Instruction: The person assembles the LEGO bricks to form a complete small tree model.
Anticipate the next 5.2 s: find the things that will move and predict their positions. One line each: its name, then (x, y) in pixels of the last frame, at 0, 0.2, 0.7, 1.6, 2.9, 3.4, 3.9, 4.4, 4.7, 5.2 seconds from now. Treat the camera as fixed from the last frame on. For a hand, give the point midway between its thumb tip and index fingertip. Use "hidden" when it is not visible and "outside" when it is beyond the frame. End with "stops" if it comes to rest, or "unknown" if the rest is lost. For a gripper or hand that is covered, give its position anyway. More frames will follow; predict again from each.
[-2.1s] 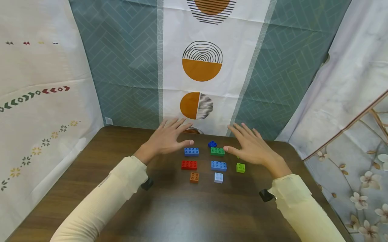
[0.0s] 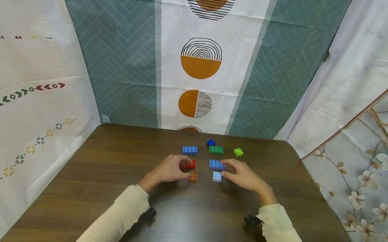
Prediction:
small orange brick: (193, 177) (193, 177) (193, 176) (194, 177) (199, 183) stops
small pale blue brick: (217, 177) (217, 177) (217, 177) (215, 177) (201, 176) stops
left hand: (189, 170) (190, 172) (189, 177) (189, 177) (195, 180) stops
right hand: (219, 168) (219, 172) (217, 177) (214, 177) (201, 178) stops

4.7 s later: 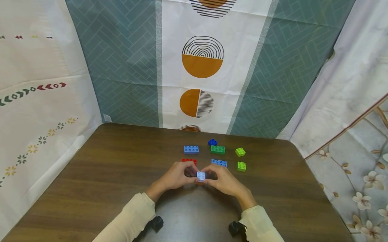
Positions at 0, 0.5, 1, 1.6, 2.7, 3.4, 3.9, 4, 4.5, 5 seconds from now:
small lime green brick: (241, 166) (241, 166) (241, 166) (241, 166) (241, 166) (241, 166) (238, 165) (236, 164) (220, 166) (208, 171)
right hand: (200, 178) (201, 178) (200, 178) (212, 171) (241, 162) (241, 167) (239, 165) (237, 165) (220, 167) (207, 171)

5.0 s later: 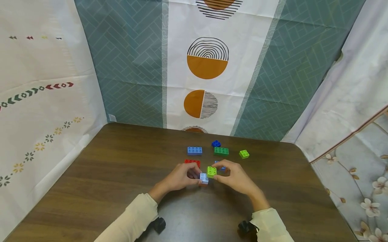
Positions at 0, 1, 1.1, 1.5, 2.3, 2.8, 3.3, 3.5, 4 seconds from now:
left hand: (199, 179) (200, 180) (200, 180) (202, 175) (202, 176) (201, 176) (199, 171) (195, 164) (193, 163)
right hand: (210, 173) (204, 176) stops

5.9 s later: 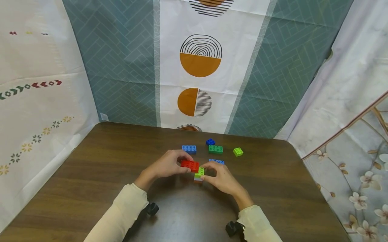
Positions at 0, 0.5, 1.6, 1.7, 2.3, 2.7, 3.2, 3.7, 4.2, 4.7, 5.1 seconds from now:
right hand: (199, 173) (198, 173) (198, 173) (198, 173) (198, 173) (198, 173) (208, 166) (218, 162) (217, 165) stops

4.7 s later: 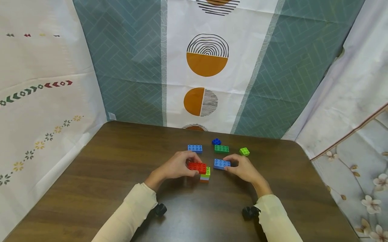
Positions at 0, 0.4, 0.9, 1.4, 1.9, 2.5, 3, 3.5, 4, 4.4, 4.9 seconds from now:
long blue brick: (222, 164) (220, 163) (216, 167) stops
right hand: (222, 165) (221, 164) (217, 168) (213, 169) (211, 169) stops

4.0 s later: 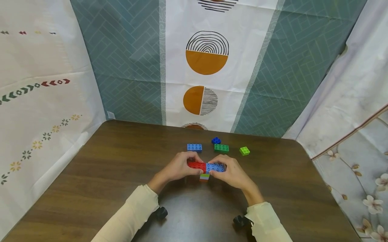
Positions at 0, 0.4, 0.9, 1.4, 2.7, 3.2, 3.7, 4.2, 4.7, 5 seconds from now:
long dark green brick: (221, 148) (221, 148) (221, 148) (221, 148) (221, 148) (221, 149) (219, 150) (216, 154) (207, 162) (205, 163)
right hand: (207, 169) (207, 169) (208, 167) (221, 152) (223, 147) (223, 150) (221, 152) (218, 155) (209, 163) (207, 164)

